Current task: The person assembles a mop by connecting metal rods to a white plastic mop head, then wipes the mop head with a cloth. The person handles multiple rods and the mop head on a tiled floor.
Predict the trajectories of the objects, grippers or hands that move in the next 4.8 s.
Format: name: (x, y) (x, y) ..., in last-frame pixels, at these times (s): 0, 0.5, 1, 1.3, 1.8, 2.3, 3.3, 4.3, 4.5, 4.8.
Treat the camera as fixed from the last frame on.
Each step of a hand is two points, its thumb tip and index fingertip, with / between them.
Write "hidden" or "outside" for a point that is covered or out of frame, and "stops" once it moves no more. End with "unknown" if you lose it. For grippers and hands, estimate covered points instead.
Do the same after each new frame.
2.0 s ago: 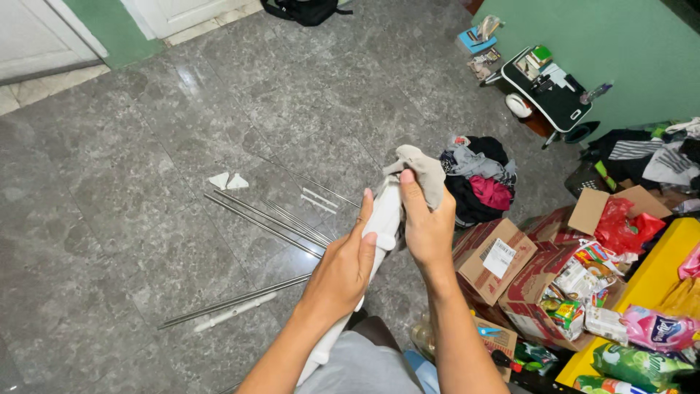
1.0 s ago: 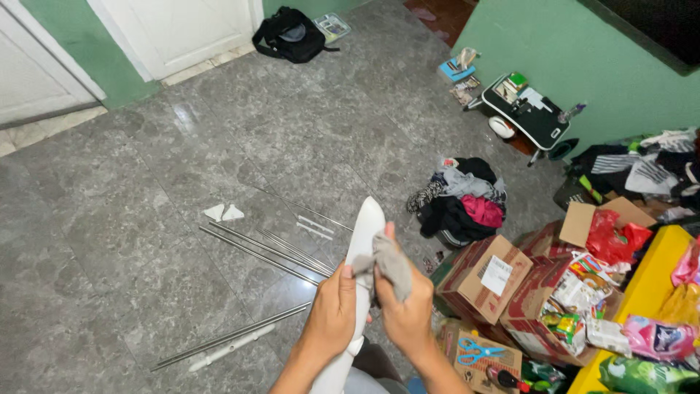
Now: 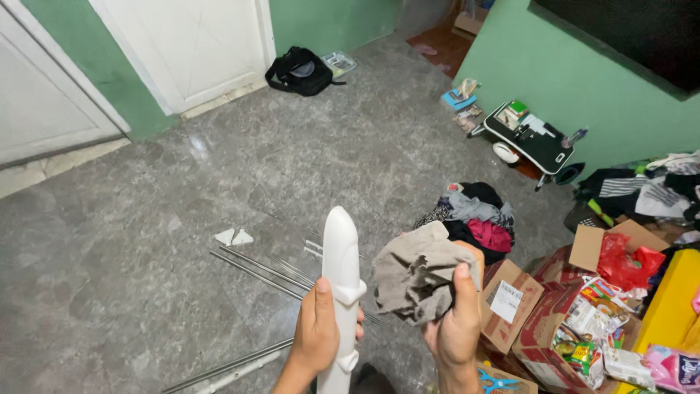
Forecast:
long white plastic mop head: (341, 334) (361, 342) (350, 349) (360, 344) (352, 355) (348, 357) (363, 345) (358, 343) (351, 339) (355, 337)
gray-beige cloth: (421, 274) (389, 254) (415, 267) (398, 263) (406, 275) (418, 284) (444, 251) (406, 258) (383, 300) (395, 262)
left hand: (320, 283)/(355, 295) (360, 298)/(370, 290) (335, 280)/(371, 313) (355, 280)/(384, 279) (348, 285)/(383, 310) (351, 279)/(387, 328) (383, 327)/(383, 306) (350, 314)/(371, 314) (340, 309)/(362, 306) (347, 311)/(366, 312)
right hand: (463, 267)/(450, 251) (369, 249)/(381, 237) (433, 255)/(403, 222) (373, 281)/(389, 225) (384, 305)/(390, 237) (442, 307)/(424, 220) (492, 221)/(453, 211) (392, 246)/(391, 245) (372, 287)/(376, 291) (387, 247)/(387, 252)

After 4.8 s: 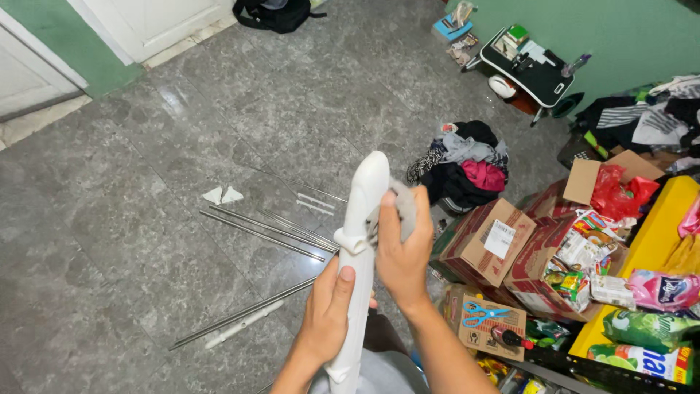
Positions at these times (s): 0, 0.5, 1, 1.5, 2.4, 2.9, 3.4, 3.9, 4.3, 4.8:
long white plastic mop head: (355, 293) (343, 284) (326, 287) (332, 284) (337, 285) (316, 276) (321, 281) (325, 277) (319, 278) (299, 239)
gray-beige cloth: (396, 213) (369, 239) (349, 287) (337, 231) (351, 252) (329, 282) (332, 269) (330, 268) (322, 278) (323, 262)
left hand: (345, 268)/(365, 266) (326, 262)/(352, 255) (304, 262)/(332, 259) (313, 260)/(338, 249) (316, 262)/(344, 258) (292, 254)/(325, 246) (297, 256)/(330, 249) (301, 255)/(333, 246) (285, 260)/(319, 250) (257, 211)/(298, 203)
right hand: (386, 198)/(386, 203) (363, 230)/(366, 228) (342, 283)/(352, 278) (337, 256)/(342, 234) (344, 262)/(357, 245) (329, 296)/(337, 277) (329, 284)/(335, 263) (325, 279)/(332, 260) (314, 294)/(319, 274) (323, 275)/(327, 260)

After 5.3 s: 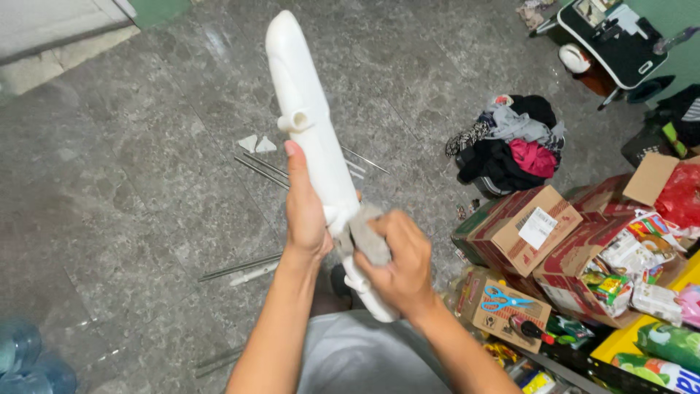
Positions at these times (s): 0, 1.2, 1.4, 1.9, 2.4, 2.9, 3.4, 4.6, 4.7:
long white plastic mop head: (335, 193) (276, 192) (311, 216) (335, 199) (349, 208) (345, 207) (340, 187) (314, 206) (311, 209)
gray-beige cloth: (365, 234) (412, 311) (469, 274) (422, 244) (433, 257) (440, 272) (412, 233) (444, 244) (432, 238)
left hand: (287, 153)/(334, 151) (218, 165)/(255, 160) (252, 178)/(287, 168) (378, 211)/(367, 184) (390, 226)/(384, 209) (382, 225)/(374, 208) (363, 199)/(373, 191) (359, 233)/(388, 213) (354, 238)/(386, 218)
right hand: (358, 248)/(371, 230) (424, 299)/(428, 293) (493, 260)/(481, 255) (417, 244)/(421, 240) (430, 258)/(439, 254) (432, 265)/(438, 261) (417, 286)/(422, 235) (441, 251)/(452, 214) (430, 236)/(433, 219)

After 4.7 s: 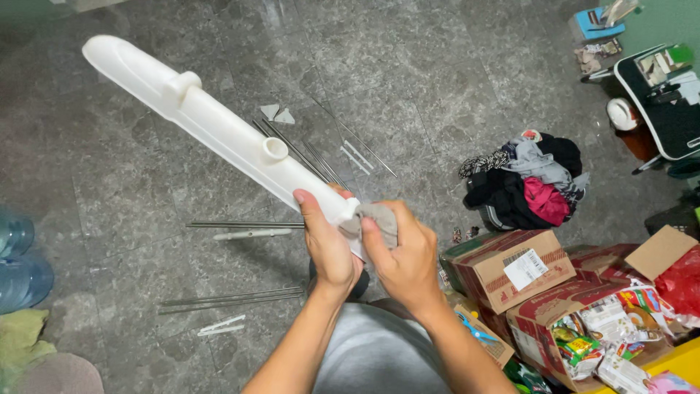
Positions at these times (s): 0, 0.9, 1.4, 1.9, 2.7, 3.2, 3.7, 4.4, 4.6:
long white plastic mop head: (260, 158) (253, 138) (269, 146) (255, 144) (274, 158) (254, 156) (305, 133) (342, 138) (380, 165)
gray-beige cloth: (372, 223) (364, 216) (352, 245) (401, 228) (359, 240) (342, 230) (425, 231) (355, 207) (407, 175)
left hand: (295, 200)/(337, 192) (298, 180)/(327, 179) (306, 193)/(335, 195) (280, 199)/(323, 202) (269, 192)/(321, 216) (268, 192)/(315, 193) (284, 180)/(341, 184) (321, 200)/(351, 190) (355, 216)/(362, 200)
right hand: (369, 220)/(380, 205) (355, 235)/(371, 206) (345, 253)/(349, 232) (406, 206)/(404, 194) (346, 232)/(352, 237) (332, 237)/(347, 207) (478, 253)/(464, 206) (348, 229)/(376, 178) (397, 179)/(432, 142)

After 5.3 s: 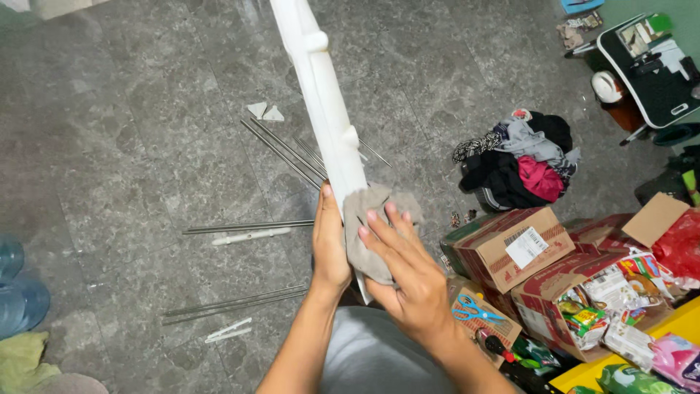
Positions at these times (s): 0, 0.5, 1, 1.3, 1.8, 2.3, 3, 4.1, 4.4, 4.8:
long white plastic mop head: (338, 140) (329, 144) (389, 185) (393, 205) (400, 209) (397, 204) (380, 229) (357, 224) (339, 202) (354, 204)
gray-beige cloth: (377, 227) (370, 232) (393, 158) (420, 138) (434, 143) (435, 158) (427, 193) (396, 225) (422, 200) (381, 235)
left hand: (333, 200)/(346, 186) (341, 205)/(351, 184) (393, 233)/(391, 211) (403, 251)/(401, 231) (408, 257)/(404, 241) (400, 254)/(397, 235) (361, 211)/(391, 224) (359, 256)/(373, 214) (314, 209)/(359, 202) (339, 220)/(361, 203)
right hand: (366, 272)/(362, 228) (364, 276)/(362, 235) (389, 185)/(431, 124) (407, 134)/(400, 123) (418, 139)/(415, 129) (410, 152)/(407, 147) (418, 173)/(407, 166) (395, 227)/(384, 200) (451, 187)/(419, 166) (384, 229)/(391, 205)

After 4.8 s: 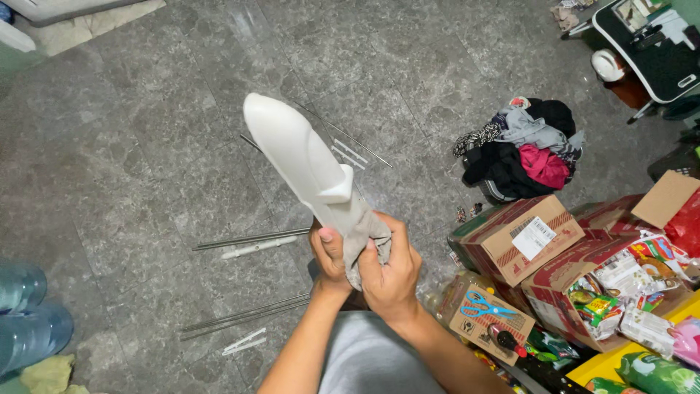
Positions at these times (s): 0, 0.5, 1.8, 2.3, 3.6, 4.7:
long white plastic mop head: (341, 213) (310, 206) (266, 252) (263, 256) (270, 213) (266, 245)
gray-beige cloth: (366, 243) (364, 182) (286, 166) (276, 171) (301, 170) (302, 176)
left hand: (325, 232)/(350, 211) (293, 204)/(305, 190) (275, 216)/(277, 209) (267, 211)/(273, 199) (296, 230)/(279, 203) (270, 201)/(292, 196)
right hand: (369, 237)/(375, 213) (392, 160)/(367, 147) (279, 173)/(301, 129) (280, 175)/(304, 136) (302, 162)/(291, 155) (284, 181)/(306, 153)

